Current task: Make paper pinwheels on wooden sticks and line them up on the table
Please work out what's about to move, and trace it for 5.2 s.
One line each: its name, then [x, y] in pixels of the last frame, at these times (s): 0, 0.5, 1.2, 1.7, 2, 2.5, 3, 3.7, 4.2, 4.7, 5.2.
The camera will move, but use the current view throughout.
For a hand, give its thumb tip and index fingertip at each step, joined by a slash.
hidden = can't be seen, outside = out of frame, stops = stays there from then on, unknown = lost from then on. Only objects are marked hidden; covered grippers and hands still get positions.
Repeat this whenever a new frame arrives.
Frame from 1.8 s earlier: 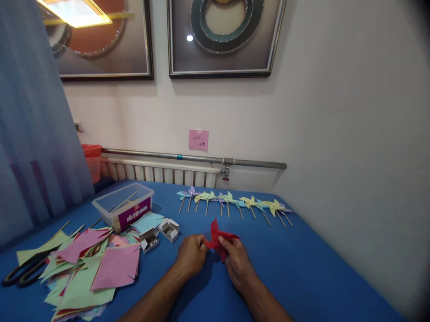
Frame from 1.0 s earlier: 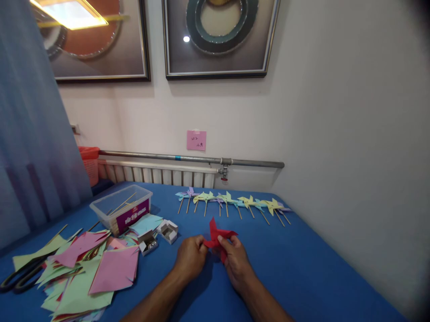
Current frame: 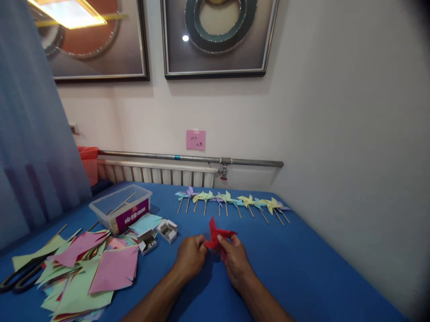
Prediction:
red paper pinwheel: [216, 238] [210, 220] [207, 215] [200, 218] [197, 219] [203, 216] [200, 216] [201, 217] [206, 214] [205, 214] [201, 211]
wooden stick: hidden [200, 248] [207, 242] [202, 243] [201, 244] [205, 239] [203, 242] [204, 242] [207, 240] stops
left hand: [204, 245]/[208, 252] [208, 236]/[203, 242] [198, 224]/[197, 226] [193, 217]/[189, 226] [187, 216]/[183, 223] [196, 225]/[194, 229] [193, 218]/[191, 224] [200, 232]/[199, 237] [211, 241]/[203, 243] [207, 238]/[200, 245] [211, 236]/[203, 246]
right hand: [216, 233]/[220, 232] [223, 227]/[226, 227] [203, 242]/[206, 252] [201, 249]/[203, 256] [200, 250]/[202, 257] [202, 246]/[205, 253] [201, 247]/[204, 255] [202, 247]/[204, 254] [205, 250]/[206, 250] [205, 253]/[206, 252] [208, 249]/[209, 253]

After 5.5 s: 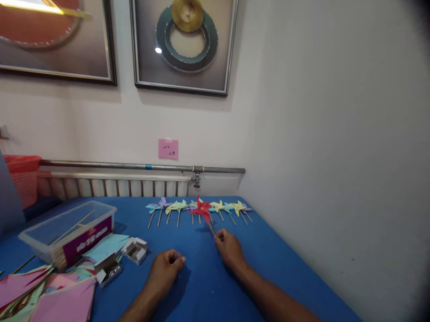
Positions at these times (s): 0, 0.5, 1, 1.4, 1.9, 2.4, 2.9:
red paper pinwheel: [202, 209] [243, 202] [237, 199] [233, 206] stops
wooden stick: [212, 229] [250, 216] [245, 213] [240, 217] stops
left hand: [186, 256]/[179, 266] [184, 268]/[184, 275] [183, 271]/[184, 278] [185, 272]/[185, 279] [181, 266]/[181, 271] [164, 247]/[165, 252] [26, 289]/[29, 285]
right hand: [217, 236]/[215, 239] [254, 222]/[252, 225] [249, 218]/[247, 220] [243, 219]/[243, 223] [186, 261]/[187, 270] [164, 272]/[166, 289] [156, 277]/[162, 293]

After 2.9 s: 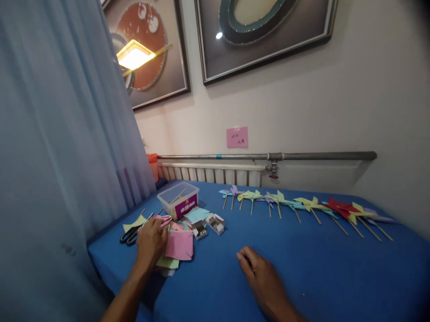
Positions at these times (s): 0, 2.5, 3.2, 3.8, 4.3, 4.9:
yellow paper square with slits: hidden [199, 263] [202, 262] [240, 235] [246, 239] [251, 247]
right hand: [237, 251]/[243, 267] [237, 251]/[242, 266] [237, 253]/[239, 265] [257, 232]/[251, 240] [258, 232]/[249, 230] [250, 236]/[243, 233]

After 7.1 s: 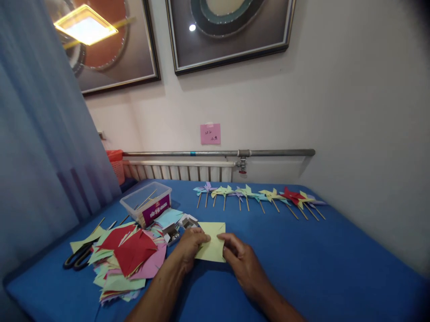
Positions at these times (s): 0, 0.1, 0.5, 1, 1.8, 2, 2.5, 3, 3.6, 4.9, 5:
yellow paper square with slits: [212, 241] [214, 243] [215, 244] [218, 244] [219, 246] [217, 247] [218, 247] [216, 247] [216, 246] [217, 249] [218, 249]
right hand: [220, 246]/[214, 236] [219, 244]/[216, 248] [217, 243]/[217, 248] [219, 242]/[220, 244] [228, 236]/[227, 237] [227, 239]/[225, 243] [226, 240]/[224, 243] [224, 244]/[222, 247] [224, 237]/[218, 238] [225, 245]/[217, 237] [225, 244]/[218, 237]

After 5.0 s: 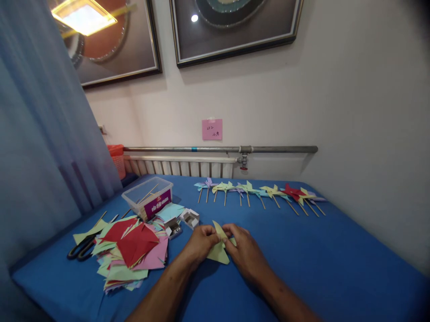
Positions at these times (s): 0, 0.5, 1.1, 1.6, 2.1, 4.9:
yellow paper square with slits: [219, 242] [218, 237] [215, 226] [219, 227] [220, 227] [232, 232]
left hand: [224, 236]/[217, 239] [221, 232]/[213, 235] [214, 224]/[209, 228] [220, 225]/[215, 228] [221, 225]/[215, 230] [174, 223]/[173, 227]
right hand: [226, 238]/[219, 231] [229, 228]/[228, 217] [219, 237]/[216, 240] [224, 233]/[222, 241] [225, 228]/[226, 228] [231, 230]/[228, 231]

